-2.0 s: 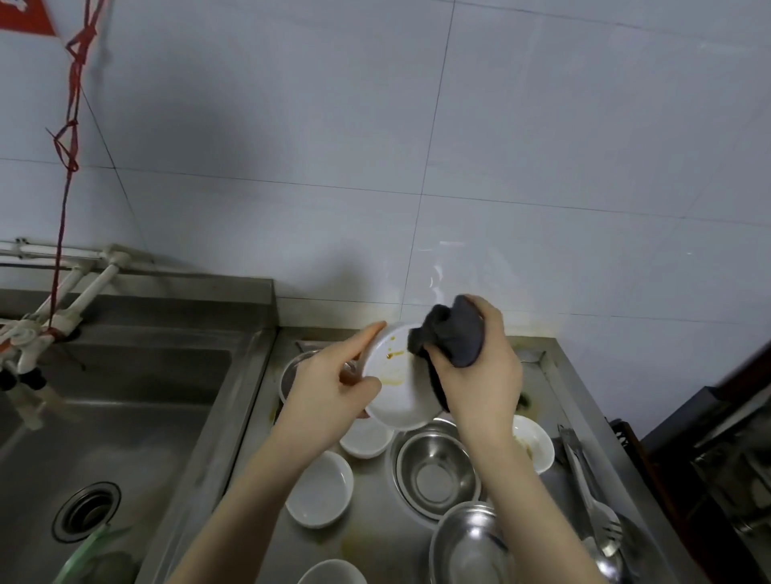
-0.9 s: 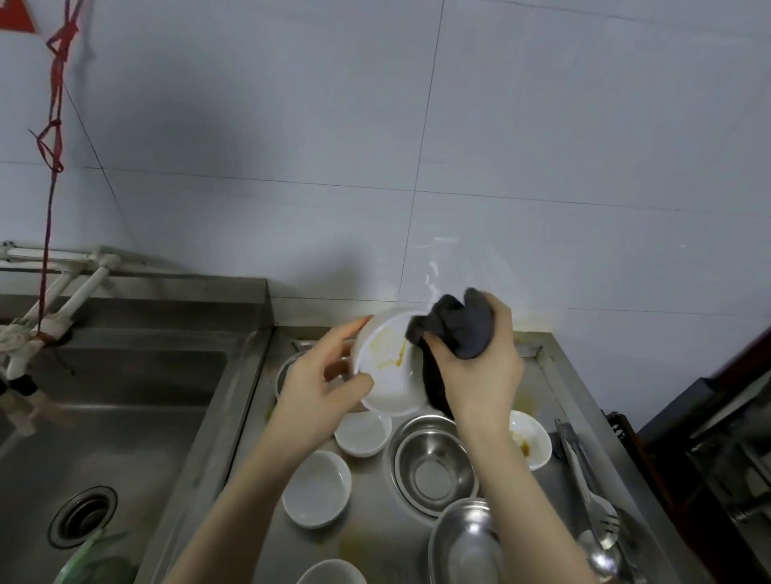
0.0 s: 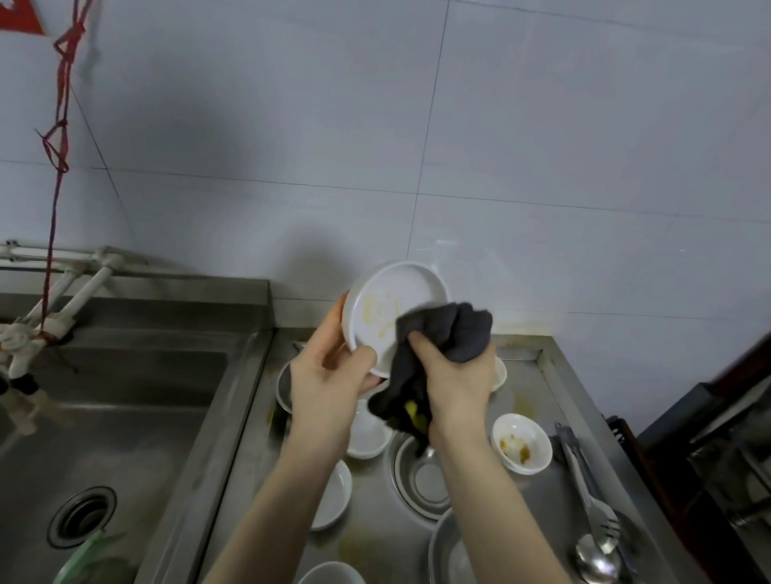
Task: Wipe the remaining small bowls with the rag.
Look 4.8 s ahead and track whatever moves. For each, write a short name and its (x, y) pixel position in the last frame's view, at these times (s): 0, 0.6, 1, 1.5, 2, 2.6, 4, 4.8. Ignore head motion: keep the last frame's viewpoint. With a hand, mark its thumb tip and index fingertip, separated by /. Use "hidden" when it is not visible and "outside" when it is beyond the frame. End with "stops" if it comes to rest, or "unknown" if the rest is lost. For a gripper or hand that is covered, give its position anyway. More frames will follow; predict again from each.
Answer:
dark gray rag: (428, 354) (427, 362) (417, 335) (415, 341) (436, 337) (430, 339) (446, 349) (392, 339)
small white bowl: (393, 314) (396, 323) (386, 384) (384, 392) (389, 383) (392, 391) (376, 373) (372, 365)
left hand: (370, 355)/(362, 297) (365, 362)/(367, 300) (370, 366)/(382, 313) (360, 376)/(386, 320) (362, 389)/(381, 325) (376, 383)/(392, 325) (349, 366)/(349, 338) (353, 365)/(348, 319)
right hand: (410, 332)/(450, 323) (415, 342)/(449, 333) (406, 342)/(410, 295) (401, 349)/(408, 301) (412, 344)/(431, 295) (411, 351)/(420, 297) (434, 325)/(471, 296) (398, 351)/(403, 320)

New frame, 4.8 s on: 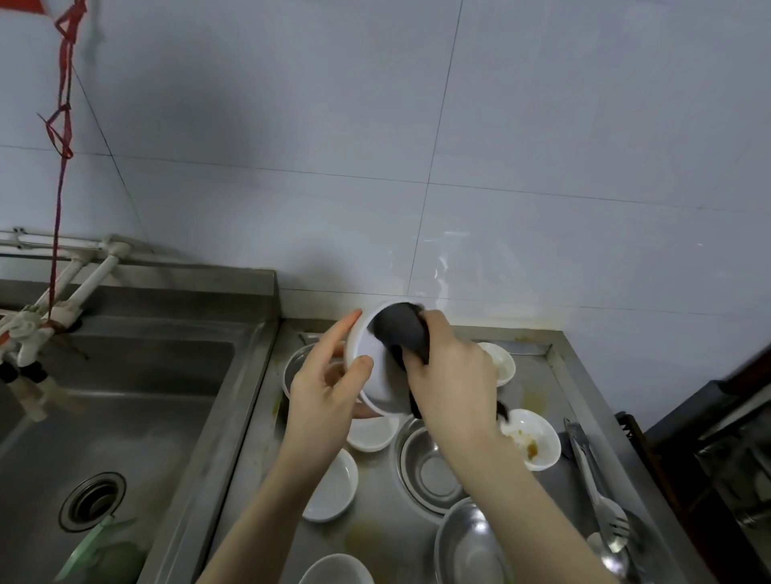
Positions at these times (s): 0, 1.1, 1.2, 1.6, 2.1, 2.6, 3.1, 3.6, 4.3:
dark gray rag: (402, 334) (391, 331) (397, 331) (391, 385) (474, 343) (456, 345) (450, 371) (461, 356) (406, 334)
small white bowl: (382, 360) (375, 353) (371, 355) (364, 346) (361, 351) (398, 364) (384, 359) (397, 355) (364, 352)
left hand: (362, 360)/(357, 312) (365, 364)/(352, 313) (365, 364)/(352, 311) (346, 370)/(332, 321) (337, 362)/(316, 316) (380, 371)/(363, 314) (355, 335)/(361, 334) (378, 356)/(363, 311) (412, 378)/(393, 319)
right hand: (408, 346)/(414, 314) (405, 344)/(407, 318) (403, 327)/(405, 311) (386, 388)/(394, 365) (500, 315)/(521, 310) (447, 346)/(460, 309) (435, 367)/(454, 339) (451, 319)/(447, 336) (389, 384)/(386, 323)

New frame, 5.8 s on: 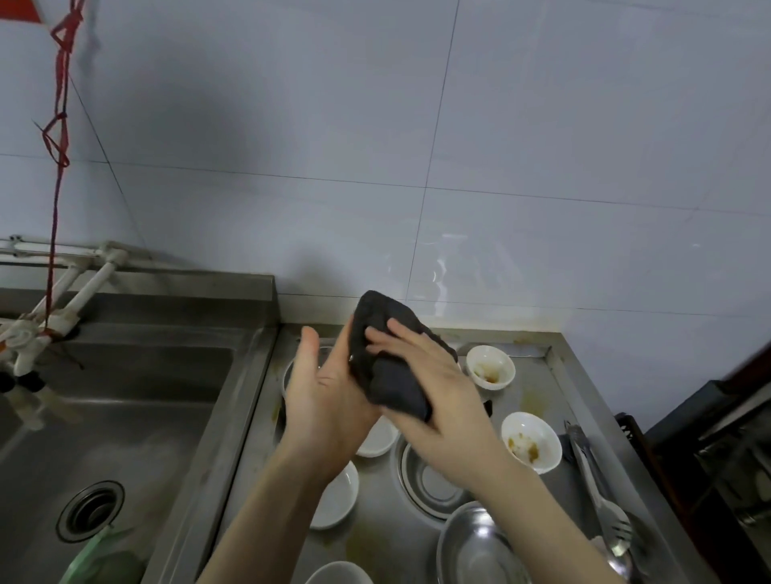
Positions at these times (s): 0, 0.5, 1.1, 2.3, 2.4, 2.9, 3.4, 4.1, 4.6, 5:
dark gray rag: (392, 354) (384, 358) (387, 370) (447, 362) (454, 382) (426, 390) (411, 405) (457, 397) (449, 401) (413, 393)
small white bowl: hidden hidden (345, 337) (388, 379) (384, 364) (369, 353) (361, 354) (377, 353) (384, 374) (357, 414)
left hand: (324, 316)/(381, 309) (296, 317)/(356, 310) (304, 324)/(352, 311) (376, 399)/(358, 317) (368, 385)/(349, 310) (383, 374)/(351, 308) (373, 376)/(341, 309) (374, 384)/(347, 303) (398, 425)/(382, 327) (407, 464)/(394, 366)
right hand: (374, 398)/(370, 343) (369, 409)/(357, 356) (372, 422)/(366, 370) (426, 350)/(425, 321) (446, 355)/(445, 333) (412, 397)/(425, 341) (399, 406)/(404, 362) (470, 358)/(468, 349) (444, 375)/(449, 335) (384, 441)/(376, 373)

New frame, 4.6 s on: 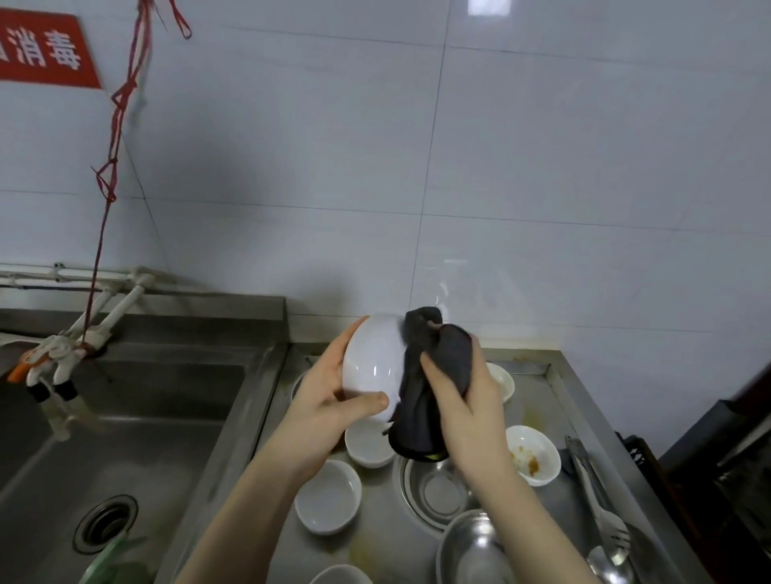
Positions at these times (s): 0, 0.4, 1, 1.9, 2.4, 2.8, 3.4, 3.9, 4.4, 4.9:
dark gray rag: (429, 383) (397, 373) (438, 402) (472, 390) (518, 411) (525, 383) (526, 384) (484, 392) (481, 391) (489, 395)
small white bowl: (376, 365) (353, 396) (386, 419) (433, 427) (435, 397) (477, 395) (439, 387) (392, 384) stops
left hand: (387, 407)/(375, 327) (394, 439)/(385, 358) (391, 411)/(380, 361) (467, 439)/(432, 357) (423, 376)/(428, 370) (492, 395)/(480, 385) (423, 401)/(427, 395) (387, 394)/(386, 397) (393, 385)/(376, 391) (429, 395)/(430, 402)
right hand: (424, 360)/(429, 329) (373, 414)/(366, 355) (416, 380)/(418, 362) (457, 425)/(439, 364) (501, 430)/(500, 375) (526, 392)/(512, 355) (507, 362)/(519, 348) (473, 374)/(476, 366) (476, 379)/(482, 367) (486, 378)/(489, 376)

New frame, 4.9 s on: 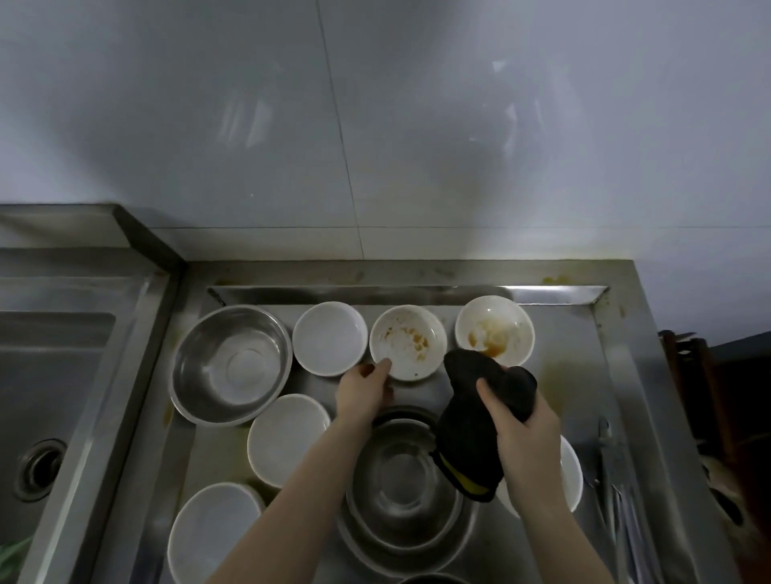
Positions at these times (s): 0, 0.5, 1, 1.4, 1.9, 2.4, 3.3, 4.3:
dark gray rag: (477, 417) (509, 408) outside outside outside outside outside outside
small white bowl with food stains: (407, 342) (407, 369) (394, 548) outside outside outside outside hidden
left hand: (389, 361)/(389, 373) (391, 400)/(383, 387) outside/(388, 564) outside outside outside outside unknown
right hand: (477, 381)/(485, 371) (482, 396)/(504, 373) outside outside outside outside outside unknown

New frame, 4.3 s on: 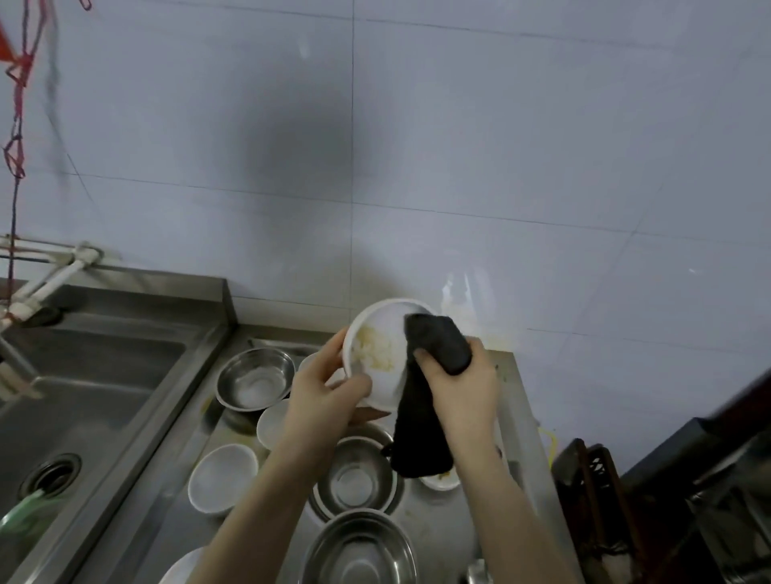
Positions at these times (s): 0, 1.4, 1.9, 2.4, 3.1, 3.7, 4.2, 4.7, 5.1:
dark gray rag: (426, 385) (435, 350) (428, 371) (425, 374) (433, 352) (426, 349) (428, 359) (422, 337) (426, 363)
small white bowl with food stains: (385, 354) (392, 365) (384, 379) (386, 345) (385, 348) (381, 369) (388, 321) (387, 370) (378, 338)
left hand: (370, 380)/(377, 327) (368, 371)/(382, 322) (362, 380)/(383, 326) (366, 358)/(362, 322) (357, 361)/(364, 312) (356, 381)/(377, 327) (366, 354)/(355, 305) (368, 360)/(383, 318) (359, 348)/(356, 311)
right hand: (418, 350)/(439, 344) (420, 334)/(434, 320) (414, 355)/(425, 342) (419, 343)/(437, 334) (423, 332)/(431, 313) (412, 336)/(414, 318) (425, 321)/(441, 315) (416, 332)/(412, 311) (417, 327)/(428, 316)

